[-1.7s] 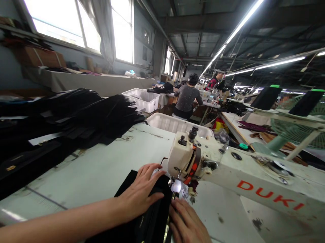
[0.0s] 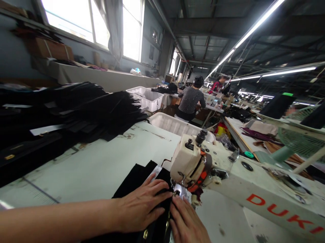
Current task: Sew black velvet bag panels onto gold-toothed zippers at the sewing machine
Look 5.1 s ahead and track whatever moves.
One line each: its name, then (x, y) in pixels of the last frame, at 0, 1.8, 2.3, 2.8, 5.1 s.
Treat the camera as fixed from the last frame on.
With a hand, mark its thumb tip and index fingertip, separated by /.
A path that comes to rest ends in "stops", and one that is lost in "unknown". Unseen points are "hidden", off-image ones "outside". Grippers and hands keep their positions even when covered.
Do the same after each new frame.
black velvet panel with leather flap and white label: (135, 190) hidden (130, 216) (133, 215) (138, 198)
black zipper with gold teeth: (168, 225) hidden (212, 236) outside (171, 216)

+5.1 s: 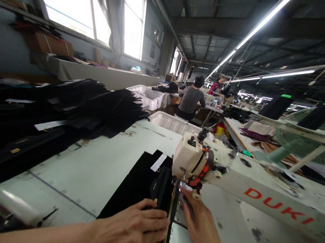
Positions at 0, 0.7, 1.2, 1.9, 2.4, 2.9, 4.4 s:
black velvet panel with leather flap and white label: (141, 191) (140, 198) (144, 194) (143, 194) (144, 182) (151, 169) (152, 159)
black zipper with gold teeth: (172, 209) (168, 225) (168, 229) (169, 237) (169, 214) (172, 198) (170, 187)
left hand: outside/(183, 241) outside outside outside outside/(174, 223) (159, 238)/(177, 198) (165, 226)/(178, 192)
right hand: (186, 205)/(179, 189) (184, 198)/(180, 199) (185, 191)/(182, 191) (187, 185)/(186, 179) (183, 206)/(175, 191) (181, 217)/(169, 213) (180, 211)/(173, 195)

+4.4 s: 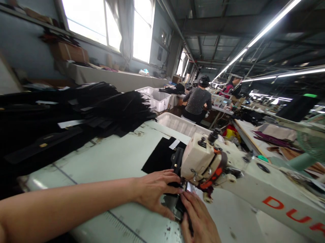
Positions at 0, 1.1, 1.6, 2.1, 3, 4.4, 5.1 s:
black velvet panel with leather flap and white label: (164, 159) hidden hidden (218, 242) (220, 240) (220, 239) (217, 230)
black zipper with gold teeth: (182, 189) hidden hidden (176, 229) (178, 232) (179, 228) (180, 221)
plain black velvet panel: hidden (108, 100) hidden hidden (142, 215) (144, 211) (150, 203)
left hand: (178, 228)/(191, 196) (118, 99)/(116, 95) unknown

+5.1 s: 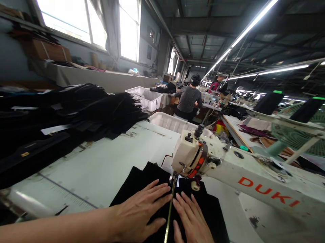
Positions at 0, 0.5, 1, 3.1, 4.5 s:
black velvet panel with leather flap and white label: (202, 212) (201, 206) (201, 204) (214, 236) outside
black zipper with gold teeth: (170, 211) (171, 205) (171, 204) (182, 210) (173, 217)
plain black velvet panel: (141, 199) (141, 195) (145, 190) (142, 204) (136, 214)
left hand: (161, 225)/(176, 198) (157, 224)/(175, 198) (161, 217)/(177, 194) (165, 234)/(181, 226) outside
right hand: (180, 218)/(172, 201) (180, 216)/(173, 199) (184, 213)/(174, 193) (177, 237)/outside outside

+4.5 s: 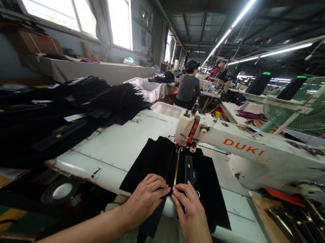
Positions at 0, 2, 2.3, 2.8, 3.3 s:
black velvet panel with leather flap and white label: (203, 188) hidden hidden (197, 163) (200, 160)
black zipper with gold teeth: (177, 170) (176, 164) (176, 160) (177, 156) (177, 150)
plain black velvet panel: (150, 170) (152, 160) (155, 155) (158, 149) (159, 144)
left hand: (166, 195)/(176, 192) (162, 191)/(174, 187) (165, 184)/(174, 180) (168, 172)/(177, 167) (172, 162)/(177, 159)

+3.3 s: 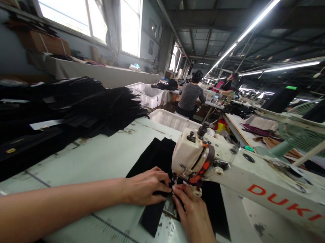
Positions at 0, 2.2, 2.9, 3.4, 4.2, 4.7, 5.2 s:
black velvet panel with leather flap and white label: (207, 204) (208, 201) (208, 199) (210, 193) (210, 195) stops
left hand: (166, 202)/(174, 197) (168, 196)/(166, 200) (167, 196)/(166, 200) (167, 196)/(171, 200) (168, 195)/(172, 195) (169, 192)/(172, 192) (163, 188)/(172, 193)
right hand: (178, 195)/(171, 190) (178, 189)/(181, 182) (181, 183)/(179, 177) (185, 179)/(182, 178) (181, 195)/(174, 185) (180, 194)/(174, 184) (180, 196)/(173, 187)

